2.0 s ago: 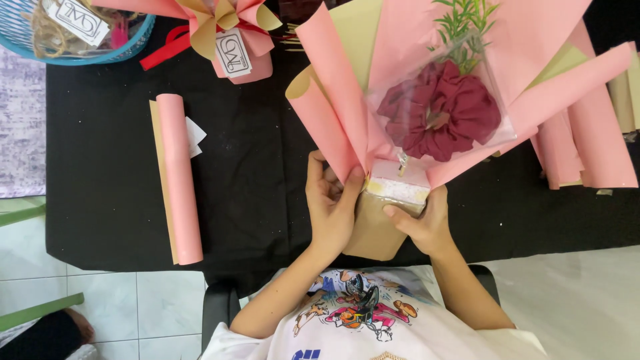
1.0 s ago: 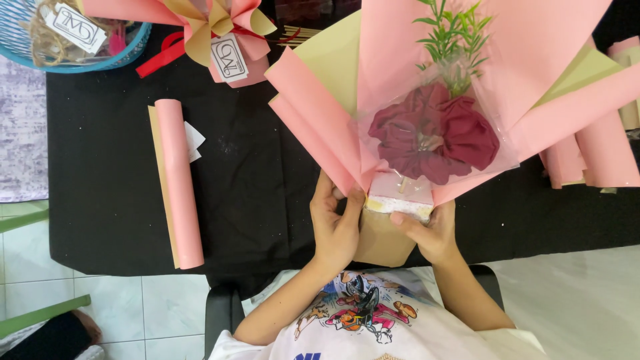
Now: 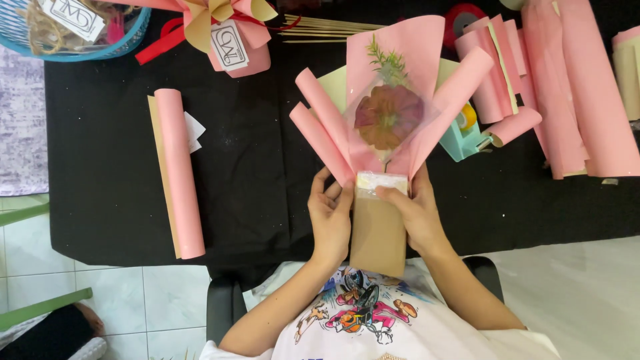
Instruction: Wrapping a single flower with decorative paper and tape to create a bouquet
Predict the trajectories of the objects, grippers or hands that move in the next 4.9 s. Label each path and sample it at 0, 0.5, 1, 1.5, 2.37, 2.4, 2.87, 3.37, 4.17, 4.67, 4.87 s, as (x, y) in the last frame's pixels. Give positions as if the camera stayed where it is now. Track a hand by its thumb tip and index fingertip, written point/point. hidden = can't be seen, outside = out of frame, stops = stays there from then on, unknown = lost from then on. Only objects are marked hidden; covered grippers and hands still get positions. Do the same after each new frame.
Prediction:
pink paper bouquet with dark red flower: (387, 140) (433, 138) (440, 148) (450, 161) (478, 83) (473, 81) (441, 57) (451, 73) (376, 35) (417, 53) (444, 70)
left hand: (350, 183)/(339, 164) (376, 227)/(346, 192) (372, 232)/(350, 205) (378, 248)/(357, 213) (379, 168)/(365, 124) (381, 167)/(368, 122) (377, 152)/(351, 129) (363, 110)/(354, 101) (355, 143)/(322, 96) (368, 160)/(342, 104) (381, 178)/(355, 108)
right hand: (375, 190)/(397, 151) (383, 218)/(408, 182) (384, 231)/(412, 191) (385, 229)/(417, 190) (561, 124)/(520, 51) (575, 119)/(536, 46) (536, 139)/(548, 95) (582, 210)/(601, 194) (487, 141)/(502, 136) (472, 139)/(487, 125) (394, 177)/(429, 123)

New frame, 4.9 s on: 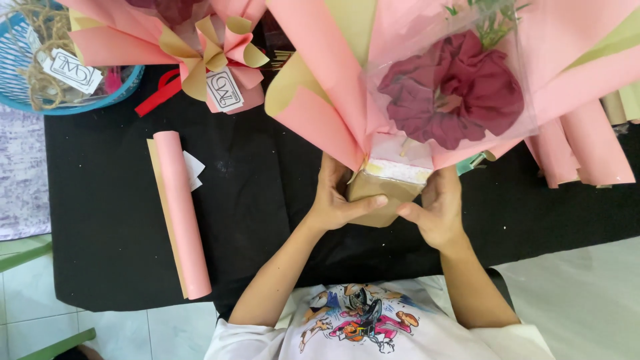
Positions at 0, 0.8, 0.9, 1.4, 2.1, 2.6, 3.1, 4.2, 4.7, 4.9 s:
pink paper bouquet with dark red flower: (435, 98) (445, 108) (438, 105) (425, 116) (436, 117) (439, 122) (444, 134) (458, 138) (441, 142) (432, 132)
left hand: (383, 205)/(353, 139) (363, 170)/(364, 166) (372, 171)/(361, 158) (348, 166)/(351, 163) (358, 173)/(359, 178) (362, 194)/(361, 180) (381, 227)/(357, 190) (395, 243)/(368, 207) (394, 253)/(387, 214) (385, 238)/(362, 178)
right hand: (396, 202)/(425, 147) (403, 185)/(416, 157) (396, 185)/(411, 154) (392, 184)/(405, 154) (389, 215)/(400, 162) (389, 218)/(406, 168) (394, 231)/(412, 185) (393, 225)/(414, 178) (389, 229)/(401, 193) (381, 220)/(396, 183)

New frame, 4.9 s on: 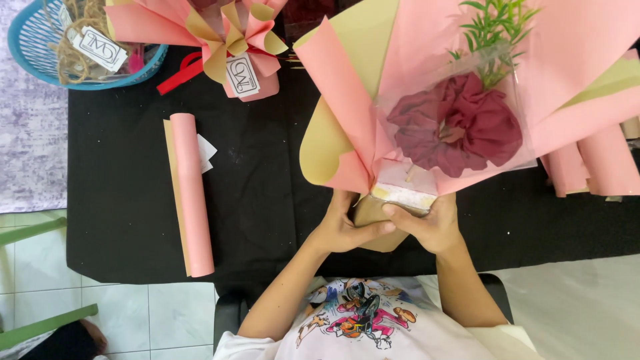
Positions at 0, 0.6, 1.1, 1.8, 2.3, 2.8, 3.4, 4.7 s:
pink paper bouquet with dark red flower: (443, 128) (451, 132) (463, 136) (459, 149) (459, 146) (408, 102) (399, 75) (380, 75)
left hand: (389, 230)/(370, 169) (356, 180)/(361, 180) (385, 202)/(375, 181) (375, 202)/(368, 191) (392, 232)/(375, 199) (373, 191)/(350, 169) (378, 153)/(353, 142) (371, 158)/(346, 143)
right hand: (386, 213)/(404, 177) (392, 211)/(412, 173) (395, 212)/(407, 180) (393, 221)/(400, 194) (396, 212)/(401, 185) (387, 196)/(417, 127) (491, 173)/(495, 164) (513, 180)/(509, 182)

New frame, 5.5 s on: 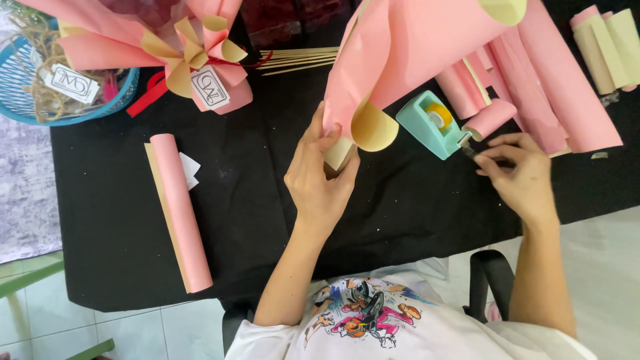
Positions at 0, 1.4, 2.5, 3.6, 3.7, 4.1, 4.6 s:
pink paper bouquet with dark red flower: (395, 60) (409, 67) (410, 85) (431, 82) (432, 83) (434, 83) (417, 73)
strip of clear tape: (470, 152) (366, 153) (374, 165) (376, 138) (376, 136) (380, 140) (373, 167)
left hand: (348, 140)/(336, 137) (364, 140)/(354, 134) (360, 145)/(350, 153) (372, 142)/(368, 147) (373, 141)/(370, 143) (376, 142)/(372, 148) (361, 136)/(353, 138)
right hand: (481, 155)/(484, 150) (364, 149)/(366, 150) (377, 175)/(384, 165) (380, 135)/(399, 143) (383, 134)/(403, 145) (396, 140)/(418, 148) (379, 169)/(384, 176)

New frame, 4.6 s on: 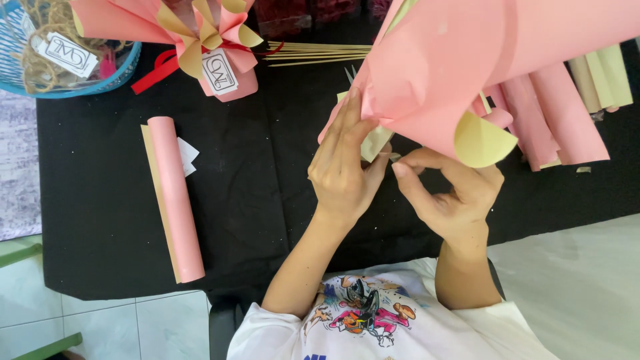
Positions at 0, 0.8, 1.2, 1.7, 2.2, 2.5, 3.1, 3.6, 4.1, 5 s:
pink paper bouquet with dark red flower: (445, 65) (481, 96) (487, 88) (485, 92) (376, 68) (388, 73) (429, 74) (423, 78) (433, 90) (435, 77)
left hand: (380, 125)/(375, 124) (401, 132)/(394, 139) (406, 141)/(405, 129) (409, 144)/(398, 128) (361, 159)/(314, 117) (364, 167)/(328, 123) (367, 154)/(359, 132) (358, 142)/(353, 141) (384, 173)/(360, 153) (383, 189)/(363, 149)
right hand: (397, 158)/(402, 165) (395, 137)/(428, 113) (399, 143)/(478, 109) (386, 148)/(421, 113) (427, 146)/(475, 113) (411, 185)/(463, 105) (385, 152)/(461, 104) (384, 154)/(458, 109) (381, 160)/(450, 112) (398, 152)/(476, 120)

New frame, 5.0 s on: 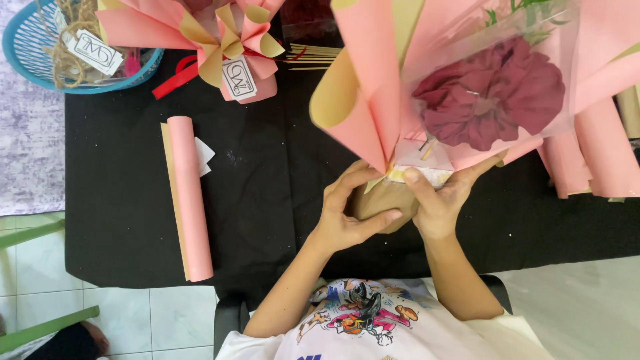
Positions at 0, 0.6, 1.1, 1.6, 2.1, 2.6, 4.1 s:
pink paper bouquet with dark red flower: (462, 102) (416, 69) (451, 84) (466, 91) (474, 92) (471, 92) (479, 95)
strip of clear tape: hidden (419, 176) (393, 168) (397, 158) (403, 156) (401, 159) (401, 161)
left hand: (397, 215)/(379, 173) (365, 167)/(369, 143) (370, 171)/(387, 152) (375, 176)/(394, 159) (382, 173)/(397, 157) (381, 173)/(396, 157) (381, 171)/(392, 155)
right hand: (416, 172)/(502, 147) (436, 184)/(431, 175) (396, 167)/(403, 176) (401, 152)/(419, 169) (411, 158)/(427, 186) (408, 160)/(417, 179) (408, 159)/(421, 177)

